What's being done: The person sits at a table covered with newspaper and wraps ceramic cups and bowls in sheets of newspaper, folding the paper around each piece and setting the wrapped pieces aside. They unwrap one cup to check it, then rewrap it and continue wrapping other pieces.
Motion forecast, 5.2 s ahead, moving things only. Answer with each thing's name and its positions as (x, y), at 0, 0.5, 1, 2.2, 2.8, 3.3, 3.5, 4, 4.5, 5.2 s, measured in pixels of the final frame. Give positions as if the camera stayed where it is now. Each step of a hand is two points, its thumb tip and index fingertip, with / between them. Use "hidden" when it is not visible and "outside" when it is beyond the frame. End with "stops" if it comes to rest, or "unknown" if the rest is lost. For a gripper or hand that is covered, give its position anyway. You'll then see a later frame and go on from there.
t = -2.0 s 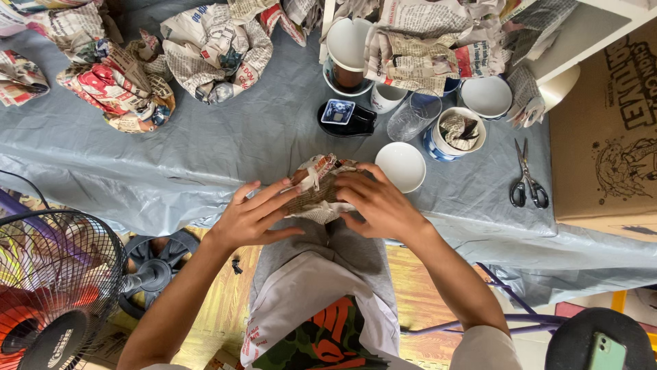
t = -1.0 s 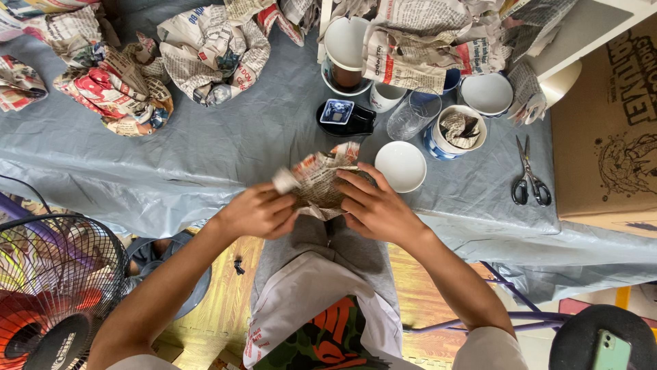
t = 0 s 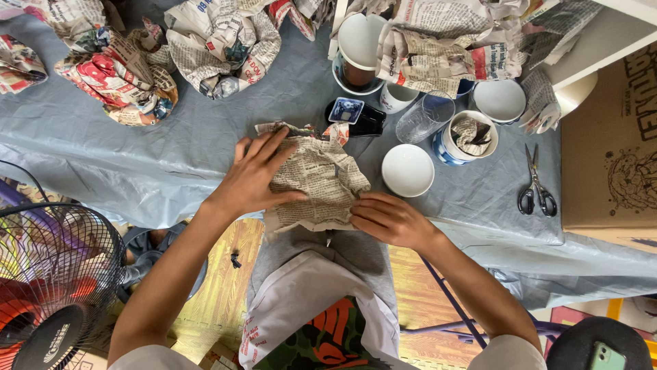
black-and-white newspaper sheet: (313, 180) (322, 167) (318, 172) (289, 178) (285, 187) (295, 195) (311, 198) (349, 186) (342, 203) (344, 209)
left hand: (302, 201)/(293, 147) (281, 192)/(291, 179) (274, 204)/(264, 197) (258, 197)/(252, 200) (271, 204)/(273, 191) (287, 204)/(281, 191) (292, 194)/(293, 176) (328, 236)/(300, 176) (329, 236)/(328, 195) (329, 232)/(317, 216)
right hand: (360, 224)/(355, 217) (355, 180)/(355, 174) (369, 165)/(364, 145) (329, 173)/(332, 152) (325, 174)/(327, 156) (326, 203)/(341, 160) (332, 208)/(347, 160) (364, 201)/(391, 164) (351, 236)/(352, 197) (364, 229)/(363, 214)

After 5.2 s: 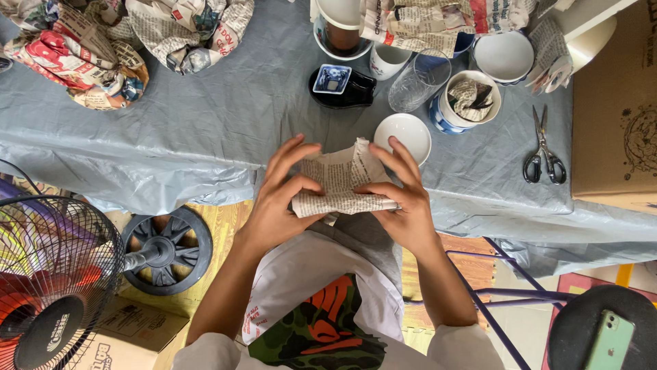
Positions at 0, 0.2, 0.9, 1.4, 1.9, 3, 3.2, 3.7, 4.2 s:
black-and-white newspaper sheet: (342, 185) (343, 210) (341, 215) (336, 246) (345, 214) (380, 156) (413, 139) (536, 54) (507, 67)
left hand: (328, 210)/(314, 194) (326, 207)/(313, 199) (330, 224)/(332, 202) (285, 281)/(322, 256) (333, 232)/(351, 224) (342, 152)/(345, 141) (339, 144)/(346, 135) (350, 150)/(353, 142) (371, 175)/(379, 148)
right hand: (364, 205)/(362, 190) (357, 208)/(357, 188) (354, 221)/(355, 202) (357, 246)/(355, 244) (368, 215)/(359, 194) (394, 173)/(394, 159) (431, 158)/(435, 144) (516, 76)/(523, 67) (509, 104)/(495, 83)

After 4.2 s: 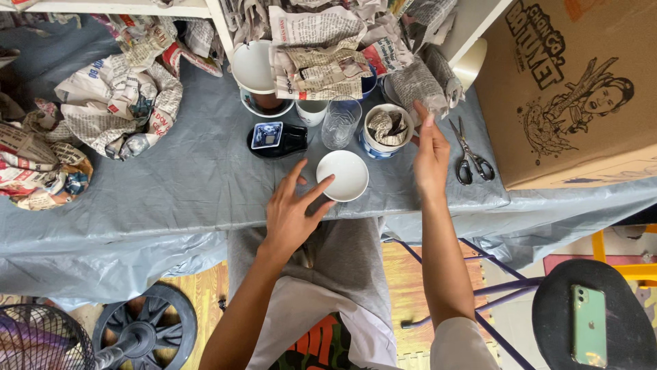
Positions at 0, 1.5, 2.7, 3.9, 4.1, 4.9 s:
white saucer: (342, 176) (227, 108) (219, 110) stops
newspaper sheet with red print: (23, 170) (23, 170) (29, 153) (300, 184) (292, 189) (293, 186)
left hand: (331, 205)/(331, 179) (246, 135)/(226, 101) (109, 148)/outside (321, 201)/(277, 168) (288, 196)/(279, 168) (309, 209)/(279, 160)
right hand: (429, 118)/(416, 103) (316, 189)/(317, 179) (219, 197)/(209, 174) (315, 208)/(320, 200) (282, 242)/(278, 233) (312, 177)/(313, 169)

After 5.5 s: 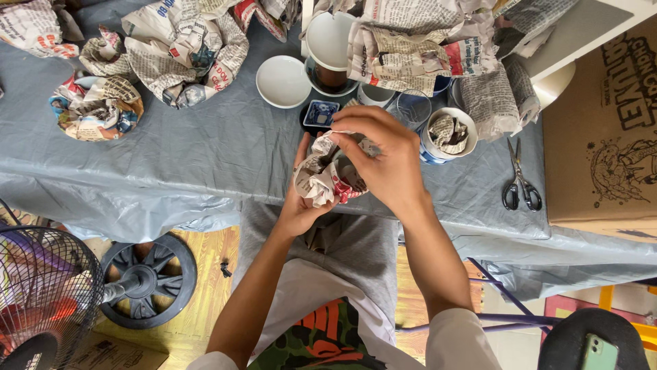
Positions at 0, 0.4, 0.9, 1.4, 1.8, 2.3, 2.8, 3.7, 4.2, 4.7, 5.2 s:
newspaper sheet with red print: (328, 173) (337, 160) (312, 156) (316, 150) (328, 150) (329, 151) (339, 159) (334, 191) (323, 185) (333, 205) (329, 189)
ceramic cup with colorful stripes: hidden (353, 166) (351, 159) (352, 161) (352, 161) (352, 161) (352, 161) (352, 161) (350, 171) (320, 159) (291, 64)
left hand: (337, 200)/(307, 136) (326, 185)/(299, 143) (272, 157)/(230, 129) (275, 168)/(270, 144) (298, 161)/(299, 148) (317, 157)/(310, 158) (309, 182)/(295, 187) (273, 241)/(277, 231) (291, 251)/(314, 224) (296, 267)/(313, 252) (301, 274)/(318, 258)
right hand: (334, 136)/(336, 123) (353, 159)/(362, 136) (352, 163)/(365, 144) (384, 162)/(387, 154) (389, 165)/(402, 153) (382, 181)/(386, 143) (403, 200)/(410, 183) (413, 217)/(404, 206) (357, 208)/(350, 180) (337, 198)/(343, 177) (291, 89)/(297, 71)

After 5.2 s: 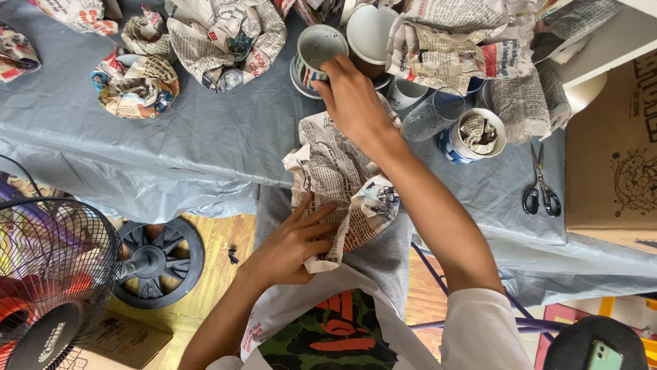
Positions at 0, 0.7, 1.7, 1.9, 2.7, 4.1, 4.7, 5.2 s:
newspaper sheet with red print: (342, 185) (346, 188) (357, 184) (349, 191) (338, 177) (341, 170) (333, 176) (332, 172)
left hand: (309, 267)/(327, 252) (303, 259)/(319, 246) (296, 208)/(307, 192) (285, 204)/(291, 187) (281, 211)/(278, 201) (326, 234)/(314, 232) (348, 205)/(346, 160) (353, 212)/(343, 153)
right hand: (313, 82)/(320, 64) (320, 108)/(323, 74) (391, 234)/(363, 200) (389, 238)/(378, 220) (394, 191)/(393, 187) (393, 179)/(381, 156) (380, 186)/(372, 165) (364, 196)/(379, 168)

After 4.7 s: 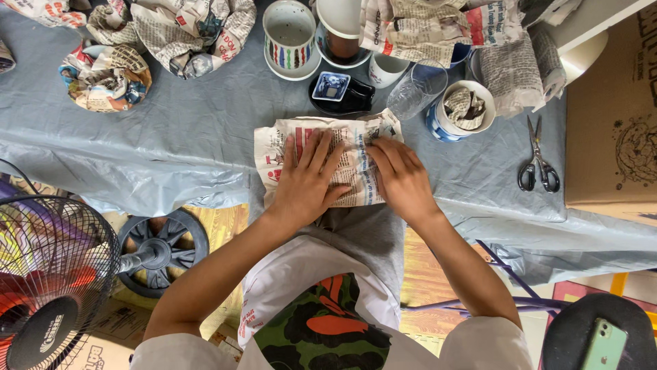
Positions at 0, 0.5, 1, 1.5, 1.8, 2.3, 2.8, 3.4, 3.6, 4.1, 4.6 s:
newspaper sheet with red print: (331, 160) (329, 156) (329, 149) (326, 147) (327, 145) (326, 160) (324, 153) (325, 157) (322, 151) (316, 142) (317, 136)
left hand: (347, 189)/(342, 143) (352, 196)/(339, 136) (344, 186)/(341, 124) (352, 205)/(334, 136) (340, 165)/(363, 135) (329, 197)/(351, 189) (305, 193)/(297, 190) (296, 205)/(316, 187) (287, 194)/(309, 183) (280, 157)/(277, 155) (288, 146)/(264, 115)
right hand: (379, 169)/(370, 147) (363, 180)/(377, 149) (325, 172)/(341, 124) (355, 166)/(384, 121) (361, 167)/(386, 121) (372, 200)/(372, 174) (358, 228)/(351, 166) (394, 180)/(355, 170) (383, 190)/(360, 174) (357, 168)/(354, 156) (369, 152)/(369, 132)

